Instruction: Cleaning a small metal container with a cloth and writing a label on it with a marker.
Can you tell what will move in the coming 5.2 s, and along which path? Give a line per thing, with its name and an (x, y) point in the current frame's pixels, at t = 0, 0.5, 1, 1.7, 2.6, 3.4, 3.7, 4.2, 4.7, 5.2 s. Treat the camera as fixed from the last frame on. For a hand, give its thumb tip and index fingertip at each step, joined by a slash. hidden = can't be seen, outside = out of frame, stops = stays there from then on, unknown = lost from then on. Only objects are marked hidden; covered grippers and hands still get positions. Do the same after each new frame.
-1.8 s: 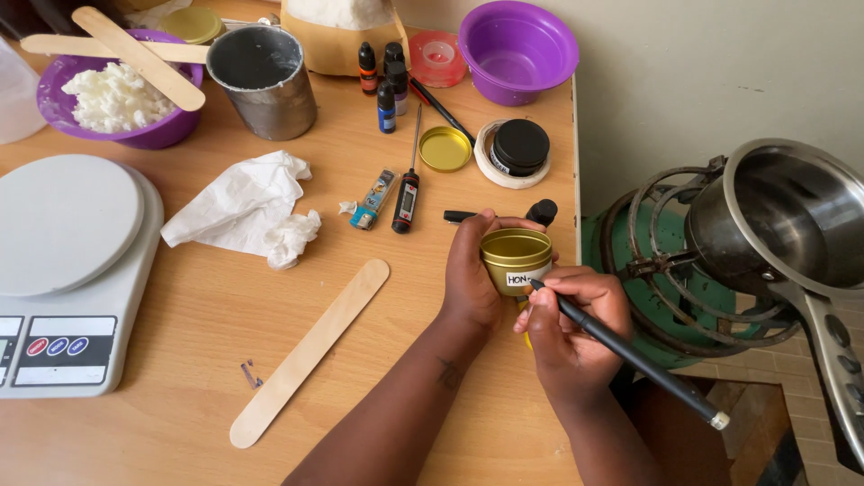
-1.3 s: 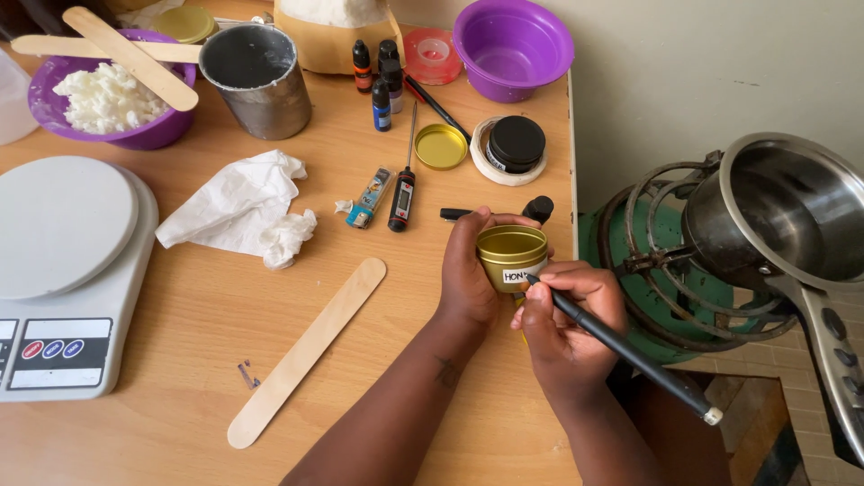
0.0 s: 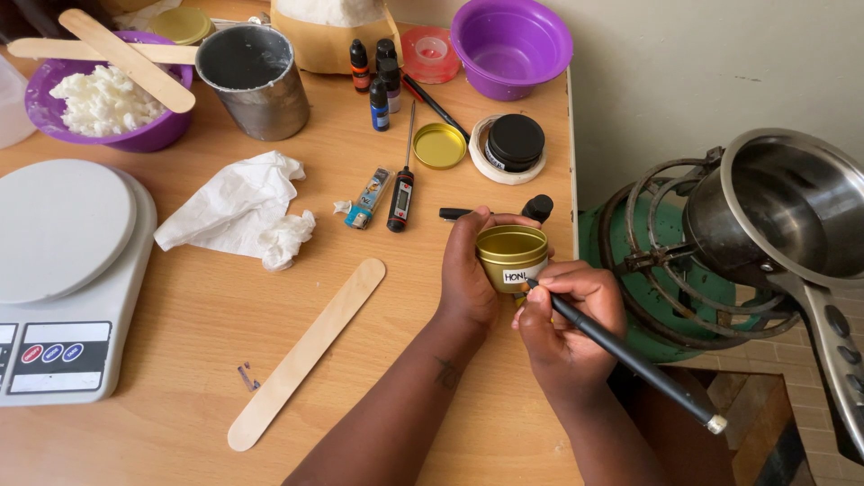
right hand: (536, 292)/(553, 290) (538, 290)/(556, 288) (538, 290)/(553, 289) (539, 287)/(551, 281) (538, 291)/(553, 290) (537, 289)/(551, 285) (538, 288)/(551, 285) (540, 288)/(552, 283) (536, 292)/(552, 288) (553, 291)/(565, 287)

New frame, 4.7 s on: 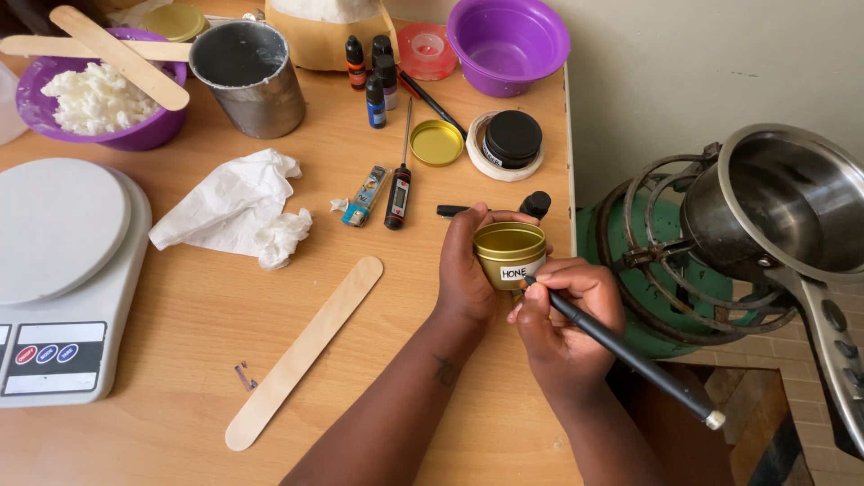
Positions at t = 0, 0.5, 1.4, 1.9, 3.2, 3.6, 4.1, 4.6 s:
right hand: (533, 289)/(550, 285) (551, 288)/(562, 283) stops

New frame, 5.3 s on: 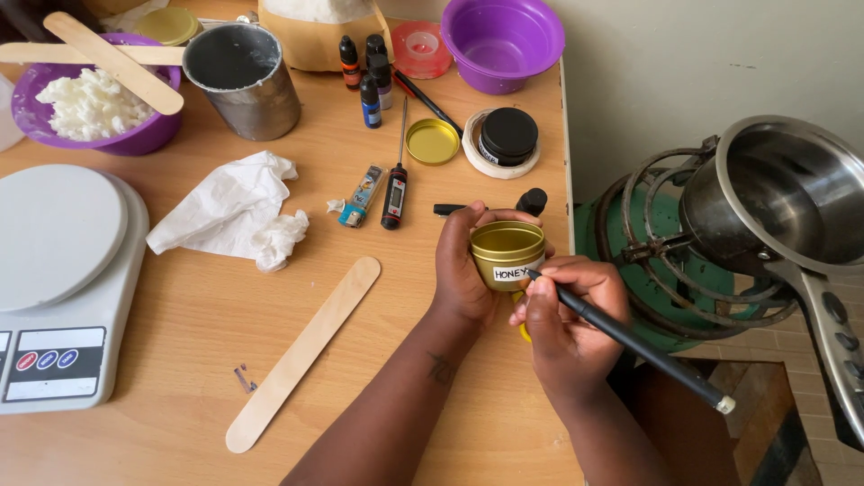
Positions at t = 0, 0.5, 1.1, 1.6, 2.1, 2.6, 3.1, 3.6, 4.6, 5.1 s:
black marker with white end: (629, 340) (627, 348) (653, 364) (647, 358) (645, 358) (623, 401) (636, 374) (641, 385) (639, 375) (636, 368)
left hand: (479, 204)/(533, 227) (477, 206)/(532, 224) (474, 202)/(535, 222) (481, 202)/(545, 228) (506, 199)/(561, 220) (491, 197)/(542, 232) (496, 197)/(556, 230) (507, 215)/(558, 239) (510, 216)/(559, 244) (507, 215)/(554, 239)
right hand: (542, 283)/(552, 278) (534, 286)/(551, 287) (576, 302)/(582, 296) (574, 298)/(579, 290) (570, 303)/(572, 292) (537, 343)/(541, 334) (554, 319)/(554, 312) (556, 316)/(564, 309) (549, 303)/(562, 304) (545, 299)/(560, 300)

